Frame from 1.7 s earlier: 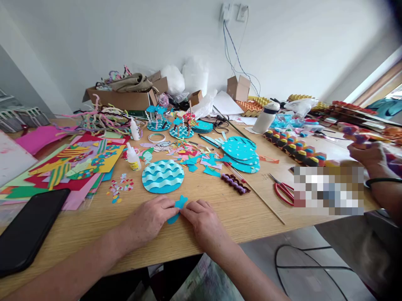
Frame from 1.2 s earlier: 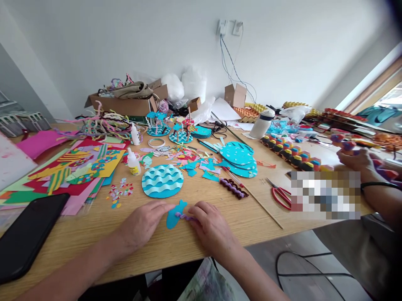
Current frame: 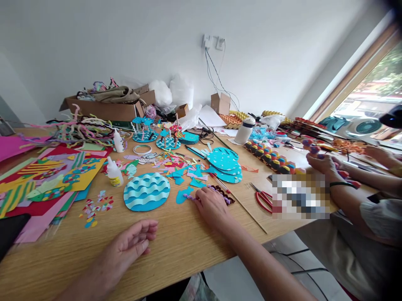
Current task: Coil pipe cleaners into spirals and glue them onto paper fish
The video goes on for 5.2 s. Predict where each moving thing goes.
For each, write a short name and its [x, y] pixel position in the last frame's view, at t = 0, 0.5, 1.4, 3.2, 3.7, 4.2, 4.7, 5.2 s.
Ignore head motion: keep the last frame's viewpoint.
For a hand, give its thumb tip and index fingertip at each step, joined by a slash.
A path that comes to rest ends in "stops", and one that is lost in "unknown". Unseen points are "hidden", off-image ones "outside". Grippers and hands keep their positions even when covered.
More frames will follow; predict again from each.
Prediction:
light green paper fish: hidden hidden hidden hidden [33, 173] [12, 164] [150, 242] [175, 222]
left hand: [155, 238]/[158, 225] [153, 236]/[158, 235] [141, 215]/[157, 216] unknown
right hand: [194, 197]/[195, 201] [227, 196]/[227, 198] [196, 176]/[197, 173] [142, 162]/[140, 162] [149, 198]/[143, 204] [157, 206]/[153, 212] [164, 223]/[155, 232] [187, 221]/[179, 223]

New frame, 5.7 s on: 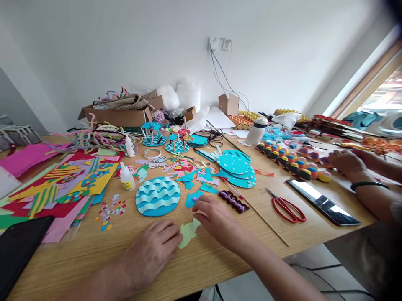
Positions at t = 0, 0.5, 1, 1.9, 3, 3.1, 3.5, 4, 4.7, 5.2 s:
glue bottle with yellow label: [127, 178] [127, 177] [173, 197] [211, 219] [203, 218] [203, 218] [203, 221] [200, 221] stops
left hand: [174, 245]/[186, 240] [133, 180]/[128, 172] [179, 196]/[179, 188] [174, 240]/[188, 237] [177, 246]/[191, 243] [177, 246]/[191, 243] [177, 247]/[192, 242] [178, 247]/[193, 243] [180, 248]/[192, 243] [177, 245]/[190, 243]
right hand: [196, 212]/[192, 216] [183, 207]/[178, 212] [174, 215]/[182, 192] [209, 223]/[208, 212] [197, 224]/[201, 221] [197, 225]/[201, 222] [195, 225]/[200, 224] [193, 225]/[199, 227] [191, 223]/[200, 228] [192, 223]/[198, 225]

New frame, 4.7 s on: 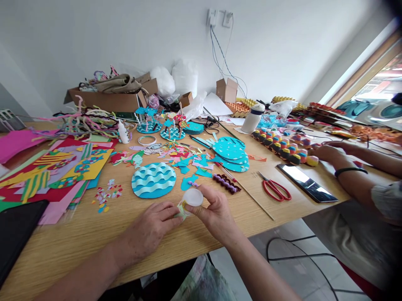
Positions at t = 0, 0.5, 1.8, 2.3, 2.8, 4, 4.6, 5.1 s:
right hand: [185, 202]/[193, 206] [186, 202]/[192, 204] [182, 200]/[189, 202] [183, 200]/[190, 202] [184, 201]/[190, 202] [184, 202]/[191, 201] stops

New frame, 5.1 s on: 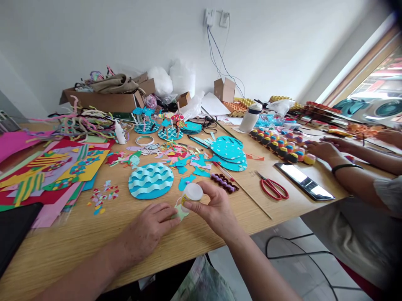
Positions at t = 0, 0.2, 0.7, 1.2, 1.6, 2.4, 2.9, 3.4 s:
glue bottle with yellow label: [192, 194] [191, 195] [188, 196] [188, 198] [189, 195] [189, 198] [207, 186] [159, 211]
left hand: [170, 226]/[181, 222] [170, 225]/[182, 222] [169, 224]/[183, 221] [170, 225]/[183, 221] [168, 223]/[183, 221] [170, 225]/[183, 222] [166, 224]/[181, 222] [155, 215]/[164, 199]
right hand: [183, 201]/[188, 198] [181, 201]/[188, 201] [179, 200]/[187, 202] [178, 200]/[188, 204] [180, 201]/[188, 201] [181, 203]/[188, 202] [213, 179]/[211, 179] [167, 209]/[172, 205]

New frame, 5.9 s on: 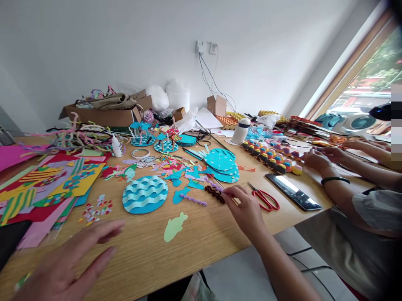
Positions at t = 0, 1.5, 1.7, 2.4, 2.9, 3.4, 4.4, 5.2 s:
purple pipe cleaner spiral: [217, 187] [184, 228] [184, 228] [184, 229] [180, 230] stops
left hand: [122, 241]/[129, 223] [167, 224]/[177, 224] [162, 227]/[178, 224] [167, 231]/[181, 229] [170, 233]/[181, 228] [167, 232]/[180, 230] [165, 227]/[180, 229] [170, 229]/[179, 233]
right hand: [224, 195]/[222, 198] [191, 228]/[185, 230] [190, 229]/[185, 231] [188, 229]/[183, 229] [188, 231]/[178, 233] [185, 233]/[177, 239] [186, 234]/[177, 236] [180, 239]/[179, 240]

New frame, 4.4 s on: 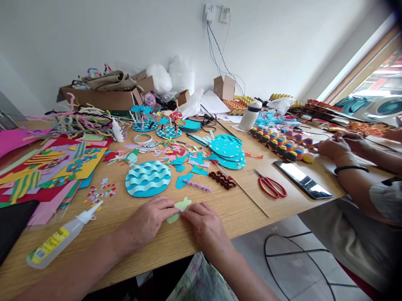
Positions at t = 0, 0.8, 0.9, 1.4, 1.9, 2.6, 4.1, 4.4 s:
light green paper fish: [179, 208] [179, 209] [179, 210] [179, 209] [178, 210] [186, 197] stops
purple pipe cleaner spiral: [182, 212] [180, 213] [180, 214] [180, 213] [179, 211] [197, 200] [201, 200] [201, 200]
right hand: [188, 217]/[179, 219] [183, 222]/[182, 223] [183, 221]/[182, 222] [183, 221]/[180, 220] [184, 220]/[179, 218] [203, 193]/[198, 193] [224, 185]/[223, 184] [224, 180]/[222, 181]

